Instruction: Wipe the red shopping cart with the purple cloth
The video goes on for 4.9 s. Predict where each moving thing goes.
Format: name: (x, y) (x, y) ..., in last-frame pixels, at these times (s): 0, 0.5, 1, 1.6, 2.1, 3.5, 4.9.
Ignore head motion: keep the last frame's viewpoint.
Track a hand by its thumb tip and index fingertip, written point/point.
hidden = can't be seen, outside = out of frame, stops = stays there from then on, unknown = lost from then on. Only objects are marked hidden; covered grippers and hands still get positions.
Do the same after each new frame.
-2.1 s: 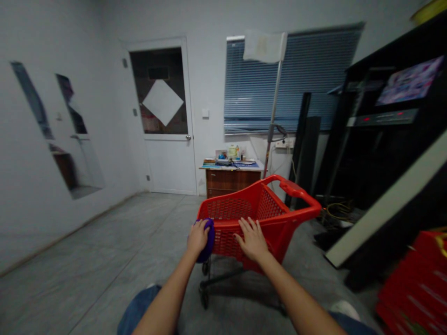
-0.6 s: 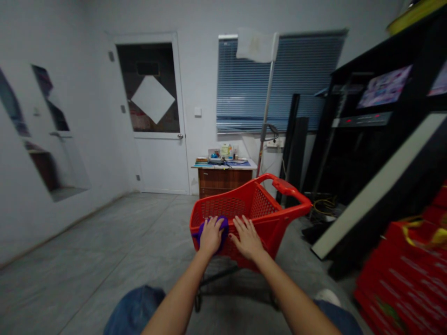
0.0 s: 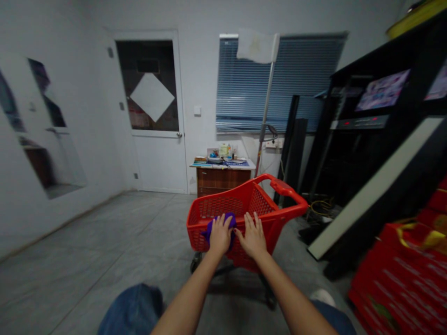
purple cloth: (221, 230) (213, 227) (211, 228) (219, 228) (222, 229) (219, 224) (223, 225)
left hand: (229, 228)/(230, 217) (218, 224)/(220, 215) (215, 220)/(217, 213) (219, 220)/(221, 212) (223, 220)/(227, 212) stops
right hand: (236, 228)/(245, 215) (229, 226)/(239, 214) (242, 224)/(249, 211) (239, 225)/(249, 212) (249, 224)/(256, 210) (244, 224)/(252, 211) (264, 220)/(278, 206)

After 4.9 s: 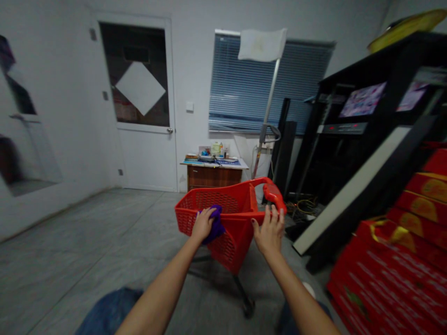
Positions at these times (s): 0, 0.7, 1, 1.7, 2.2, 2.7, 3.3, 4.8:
purple cloth: (213, 224) (217, 221) (232, 222) (223, 219) (226, 222) (223, 223) (220, 224) (197, 214)
left hand: (213, 218)/(217, 210) (218, 216)/(224, 206) (235, 219)/(239, 207) (224, 211)/(230, 203) (228, 212)/(234, 205) (223, 213)/(229, 206) (222, 212)/(227, 206) (211, 211)/(213, 200)
right hand: (254, 219)/(268, 205) (239, 225)/(250, 206) (240, 226)/(256, 206) (256, 216)/(260, 200) (250, 215)/(254, 200) (245, 216)/(247, 202) (252, 214)/(256, 200) (241, 215)/(245, 201)

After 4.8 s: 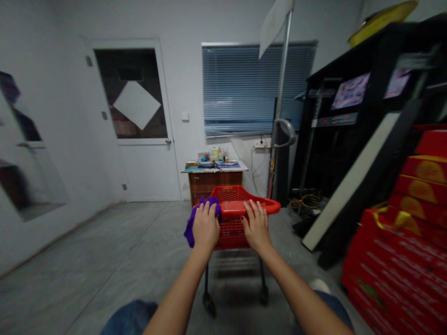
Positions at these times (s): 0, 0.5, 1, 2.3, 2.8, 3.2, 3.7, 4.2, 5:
purple cloth: (200, 220) (200, 217) (206, 218) (206, 210) (202, 208) (216, 217) (216, 221) (212, 224) (210, 225)
left hand: (214, 215)/(215, 204) (212, 209)/(211, 202) (209, 209)/(211, 202) (211, 207)/(213, 199) (206, 203)/(209, 197) (217, 212)/(223, 204) (216, 218)/(221, 207) (213, 217)/(217, 208) (210, 214)/(213, 205)
right hand: (243, 216)/(245, 202) (240, 216)/(243, 203) (242, 215)/(243, 203) (246, 220)/(253, 203) (231, 226)/(238, 206) (231, 229)/(243, 207) (223, 234)/(233, 212) (217, 235)/(227, 211) (236, 218)/(234, 206)

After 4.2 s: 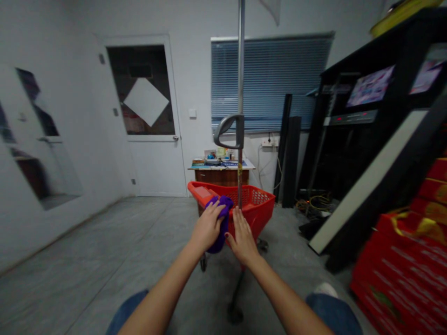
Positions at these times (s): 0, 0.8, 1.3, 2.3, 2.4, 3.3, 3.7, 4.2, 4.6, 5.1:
red shopping cart: (235, 216) (236, 215) (236, 220) (236, 225) (234, 226) (230, 226) stops
purple cloth: (219, 221) (217, 223) (205, 222) (206, 226) (198, 225) (200, 227) (188, 226) (201, 225) (205, 227) (196, 226)
left hand: (220, 214)/(225, 205) (218, 211)/(221, 202) (213, 240)/(223, 224) (225, 221)/(227, 211) (217, 219)/(219, 211) (223, 216)/(216, 212) (208, 213)/(205, 209) (216, 213)/(212, 210) (223, 219)/(220, 213) (216, 215)/(213, 210)
right hand: (224, 232)/(235, 209) (244, 216)/(241, 204) (234, 220)/(227, 211) (238, 221)/(235, 214) (238, 221)/(235, 215) (231, 225)/(231, 217) stops

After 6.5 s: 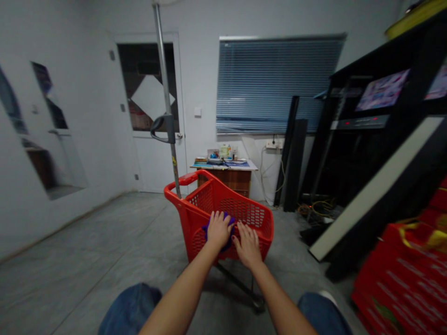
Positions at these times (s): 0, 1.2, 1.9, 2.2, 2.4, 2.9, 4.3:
red shopping cart: (221, 220) (216, 217) (213, 216) (214, 216) (213, 216) (213, 217) (209, 217)
purple cloth: (221, 232) (222, 235) (216, 237) (218, 239) (222, 239) (225, 243) (213, 246)
left hand: (232, 223)/(229, 217) (231, 227)/(229, 221) (223, 224)/(223, 219) (228, 228)/(228, 223) (227, 227)/(227, 222) (231, 233)/(232, 226) (217, 239)/(220, 231)
right hand: (234, 235)/(237, 223) (233, 243)/(240, 228) (231, 249)/(236, 232) (230, 249)/(236, 232) (234, 249)/(239, 232) (239, 246)/(240, 231) (236, 237)/(236, 231)

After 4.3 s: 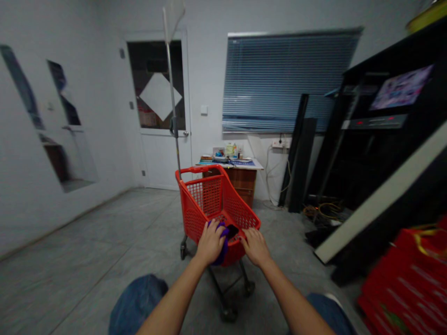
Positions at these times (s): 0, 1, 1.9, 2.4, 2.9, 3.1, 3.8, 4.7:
red shopping cart: (215, 214) (220, 213) (222, 214) (223, 214) (229, 213) stops
purple cloth: (219, 243) (202, 245) (207, 246) (206, 240) (208, 243) (202, 235) (213, 243) (212, 241)
left hand: (223, 236)/(226, 229) (206, 235)/(210, 228) (218, 240)/(218, 231) (211, 236)/(212, 228) (212, 233)/(214, 227) (207, 231)/(210, 225) (222, 234)/(223, 229) (213, 233)/(216, 227)
right hand: (242, 235)/(242, 229) (230, 247)/(231, 234) (228, 240)/(230, 230) (220, 244)/(225, 232) (228, 244)/(230, 231) (226, 244)/(228, 231) (230, 244)/(232, 231) (235, 244)/(237, 235)

